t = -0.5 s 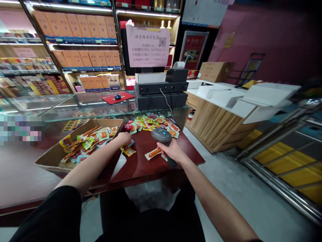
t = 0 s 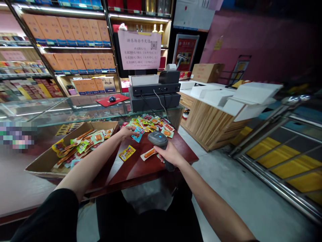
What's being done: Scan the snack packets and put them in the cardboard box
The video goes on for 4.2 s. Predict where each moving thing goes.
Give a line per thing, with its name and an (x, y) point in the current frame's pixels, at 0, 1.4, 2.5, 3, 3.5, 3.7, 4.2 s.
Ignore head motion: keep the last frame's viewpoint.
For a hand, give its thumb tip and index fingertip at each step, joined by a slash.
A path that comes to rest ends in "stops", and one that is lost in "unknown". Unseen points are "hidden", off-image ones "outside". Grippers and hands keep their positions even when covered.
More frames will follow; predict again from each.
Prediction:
gray handheld barcode scanner: (159, 141) (134, 139) (177, 139) (173, 140) (171, 138) (168, 138) (145, 137)
small blue snack packet: (138, 134) (82, 130) hidden hidden hidden hidden hidden
long yellow sausage packet: (149, 154) (149, 154) (155, 151) (145, 142) (143, 140) (142, 140) (90, 132)
left hand: (141, 135)/(136, 132) (86, 128)/(83, 128) (157, 156)/(155, 149) (148, 143)/(147, 141) unknown
right hand: (153, 147)/(156, 149) (129, 147)/(133, 150) (169, 145)/(173, 149) (167, 146)/(171, 149) (164, 145)/(167, 149) (162, 145)/(165, 149) (140, 145)/(143, 148)

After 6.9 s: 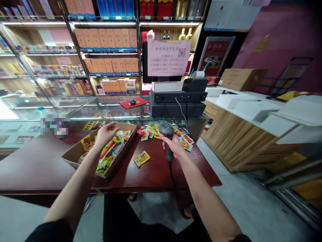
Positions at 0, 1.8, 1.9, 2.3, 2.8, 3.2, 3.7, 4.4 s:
gray handheld barcode scanner: (167, 131) hidden hidden (163, 146) (165, 145) (172, 141) (176, 141) (160, 146)
small yellow snack packet: (141, 159) (149, 135) (150, 136) (149, 135) hidden hidden hidden hidden
small green snack packet: hidden hidden hidden hidden hidden hidden (163, 129) (147, 137)
left hand: (121, 129)/(118, 125) (151, 137)/(147, 135) (151, 137)/(147, 135) (150, 137)/(146, 135) (118, 128)/(117, 129) (161, 133)/(160, 128) (167, 131)/(163, 129) (146, 136)/(146, 136)

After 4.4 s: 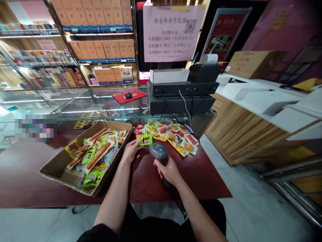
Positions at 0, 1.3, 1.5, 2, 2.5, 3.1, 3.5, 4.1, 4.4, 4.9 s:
gray handheld barcode scanner: (159, 153) (159, 153) (159, 153) (184, 152) (190, 152) (158, 155) (159, 153) (160, 156) (160, 156) (160, 153)
small green snack packet: hidden hidden hidden hidden (168, 133) (144, 142) (142, 145) (146, 142) (146, 143) (126, 134)
left hand: (143, 140)/(143, 139) (94, 134)/(89, 129) (89, 136)/(85, 132) (169, 134)/(168, 129) (168, 139)/(173, 135) (142, 142)/(141, 141) (143, 142)/(142, 139) (145, 143)/(143, 141) (144, 142)/(143, 141) (123, 136)/(121, 135)
right hand: (155, 160)/(156, 163) (154, 159)/(156, 163) (154, 159)/(156, 163) (177, 157)/(178, 161) (184, 158)/(184, 162) (154, 162)/(156, 163) (155, 160)/(157, 162) (156, 163)/(159, 164) (156, 163)/(159, 165) (155, 161)/(157, 163)

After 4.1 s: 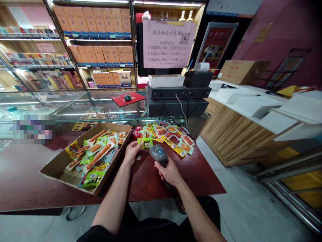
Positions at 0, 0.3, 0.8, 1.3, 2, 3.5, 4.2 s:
gray handheld barcode scanner: (159, 155) (159, 155) (159, 152) (163, 152) (194, 152) (169, 151) (153, 150)
small green snack packet: (145, 143) (145, 143) (127, 134) hidden hidden hidden hidden
long yellow snack packet: (175, 147) (175, 147) (175, 147) (175, 147) (179, 149) (147, 143) hidden
left hand: (144, 143)/(142, 141) (144, 143)/(142, 142) (125, 135)/(122, 135) (118, 131)/(114, 130) (175, 146)/(177, 141) (146, 145)/(143, 143) (93, 138)/(87, 135)
right hand: (155, 161)/(158, 163) (155, 161)/(158, 164) (154, 160)/(157, 161) (158, 158)/(160, 160) (188, 158)/(188, 161) (163, 157)/(165, 161) (148, 157)/(151, 159)

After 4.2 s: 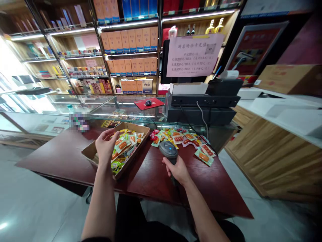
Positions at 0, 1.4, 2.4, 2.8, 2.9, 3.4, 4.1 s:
gray handheld barcode scanner: (169, 151) (223, 163) (172, 158) (174, 159) (174, 158) (164, 154) (217, 162)
small green snack packet: (204, 157) (206, 162) (161, 144) (162, 145) (161, 144) hidden hidden
left hand: (121, 132)/(116, 130) (204, 165)/(204, 160) (161, 144)/(158, 144) (161, 145)/(159, 143) (160, 143)/(158, 143) (122, 133)/(119, 132) (199, 153)/(198, 149)
right hand: (163, 157)/(166, 160) (216, 166)/(214, 171) (167, 164)/(169, 167) (169, 165)/(171, 166) (168, 164)/(171, 166) (159, 161)/(161, 163) (209, 166)/(209, 168)

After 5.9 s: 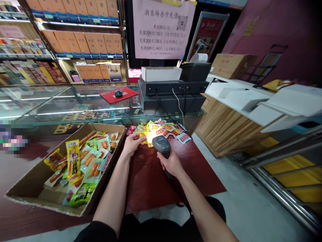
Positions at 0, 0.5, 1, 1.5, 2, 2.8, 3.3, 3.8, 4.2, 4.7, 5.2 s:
gray handheld barcode scanner: (162, 145) (163, 145) (164, 144) (171, 144) (170, 145) (163, 148) (165, 146) (159, 145) (160, 144) (180, 143) (180, 147)
small yellow snack packet: hidden (151, 142) (151, 142) (151, 142) (150, 139) (148, 136) (149, 137) (115, 127) (90, 144) stops
left hand: (147, 138)/(144, 135) (145, 136)/(141, 135) (118, 133)/(114, 127) (154, 142)/(147, 138) (151, 145)/(147, 135) (149, 134)/(145, 132) (150, 136)/(145, 135) (111, 128)/(110, 130) (114, 131)/(114, 134) (158, 134)/(156, 130) (157, 144)/(159, 139)
right hand: (157, 152)/(159, 155) (157, 152)/(160, 156) (159, 151)/(161, 154) (166, 150)/(167, 153) (165, 152)/(167, 154) (159, 154)/(161, 157) (160, 153)/(163, 157) (154, 153)/(157, 156) (156, 152)/(159, 154) (175, 149)/(176, 153) (175, 154)/(176, 158)

